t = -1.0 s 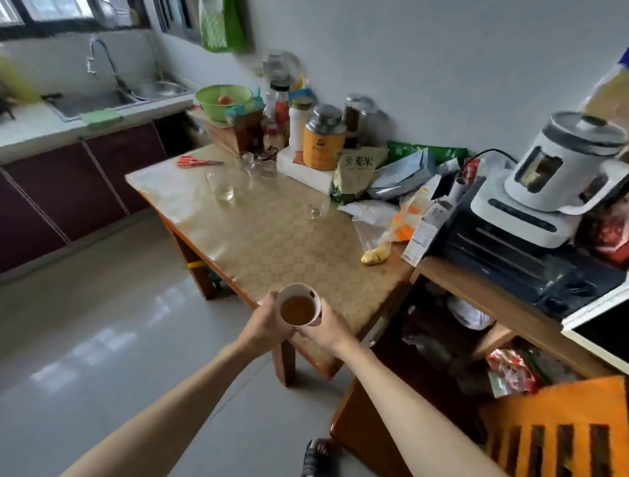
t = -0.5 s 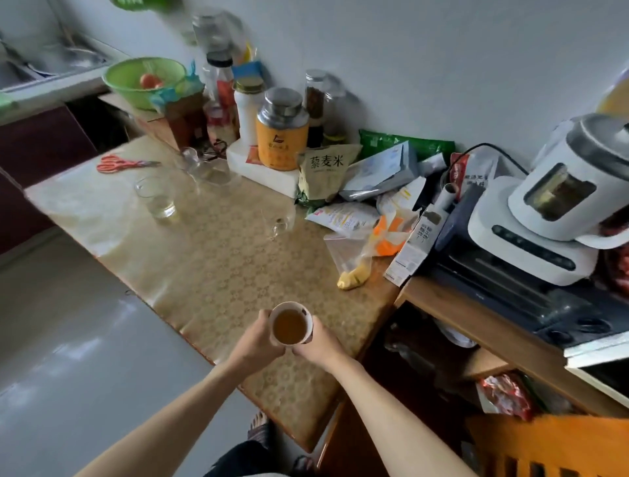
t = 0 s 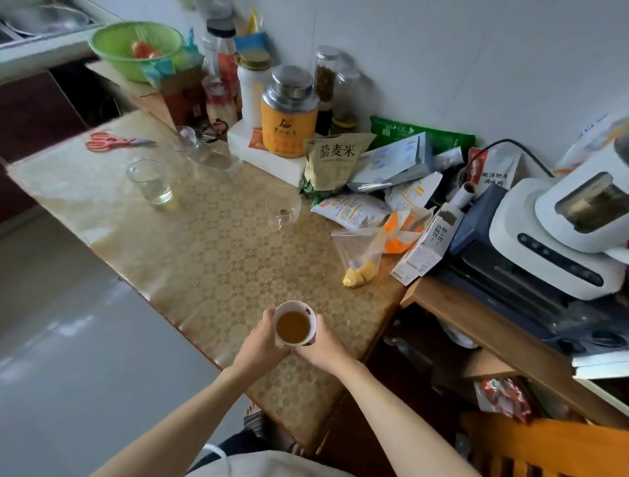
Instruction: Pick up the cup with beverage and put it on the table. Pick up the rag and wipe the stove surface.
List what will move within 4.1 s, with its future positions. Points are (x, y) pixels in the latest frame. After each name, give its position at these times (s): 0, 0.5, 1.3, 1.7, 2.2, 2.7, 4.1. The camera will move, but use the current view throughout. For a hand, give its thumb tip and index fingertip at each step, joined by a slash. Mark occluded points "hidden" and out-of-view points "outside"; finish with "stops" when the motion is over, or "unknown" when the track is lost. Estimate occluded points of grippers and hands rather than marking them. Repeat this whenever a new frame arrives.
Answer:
left hand: (295, 347)/(282, 320) (269, 412)/(237, 386) unknown
right hand: (289, 347)/(307, 319) (310, 439)/(317, 448) unknown

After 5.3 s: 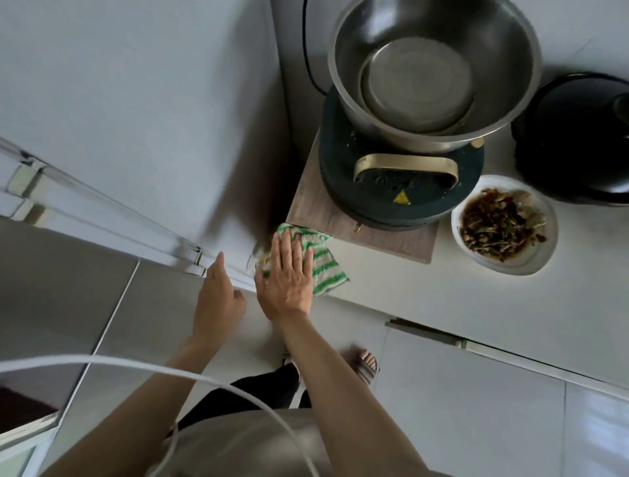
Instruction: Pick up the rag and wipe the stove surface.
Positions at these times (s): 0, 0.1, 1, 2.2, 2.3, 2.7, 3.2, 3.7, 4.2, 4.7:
green and white striped rag: (301, 261) (310, 264) (332, 276) (315, 272) (295, 265) (360, 286) (491, 323) (312, 267) (407, 294) (461, 311)
left hand: (228, 295)/(219, 258) (235, 294)/(227, 258) (215, 283)/(217, 252) (222, 295)/(227, 262) (220, 299)/(225, 264) (224, 290)/(227, 257) (272, 290)/(277, 256) (254, 294)/(252, 257) (274, 273)/(270, 233) (368, 291)/(370, 248)
right hand: (261, 267)/(281, 236) (276, 272)/(292, 242) (305, 280)/(326, 256) (280, 290)/(292, 256) (258, 283)/(271, 250) (327, 310)/(342, 270) (429, 343)/(488, 306) (273, 308)/(293, 254) (371, 314)/(393, 270) (432, 311)/(456, 282)

